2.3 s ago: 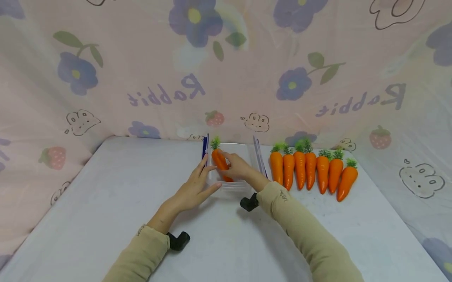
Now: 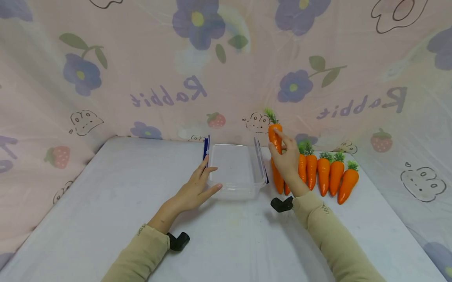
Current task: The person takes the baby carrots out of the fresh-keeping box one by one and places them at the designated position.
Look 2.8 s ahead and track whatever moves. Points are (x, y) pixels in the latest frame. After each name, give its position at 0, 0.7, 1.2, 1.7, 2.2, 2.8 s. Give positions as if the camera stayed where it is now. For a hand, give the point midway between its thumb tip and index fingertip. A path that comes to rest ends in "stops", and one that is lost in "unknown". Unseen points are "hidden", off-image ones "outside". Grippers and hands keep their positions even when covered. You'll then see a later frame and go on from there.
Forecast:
orange toy carrot with green top: (276, 137) (309, 145) (326, 152) (337, 158) (349, 165) (363, 170)
right hand: (275, 136) (310, 143) (329, 149) (338, 156) (351, 162) (367, 169)

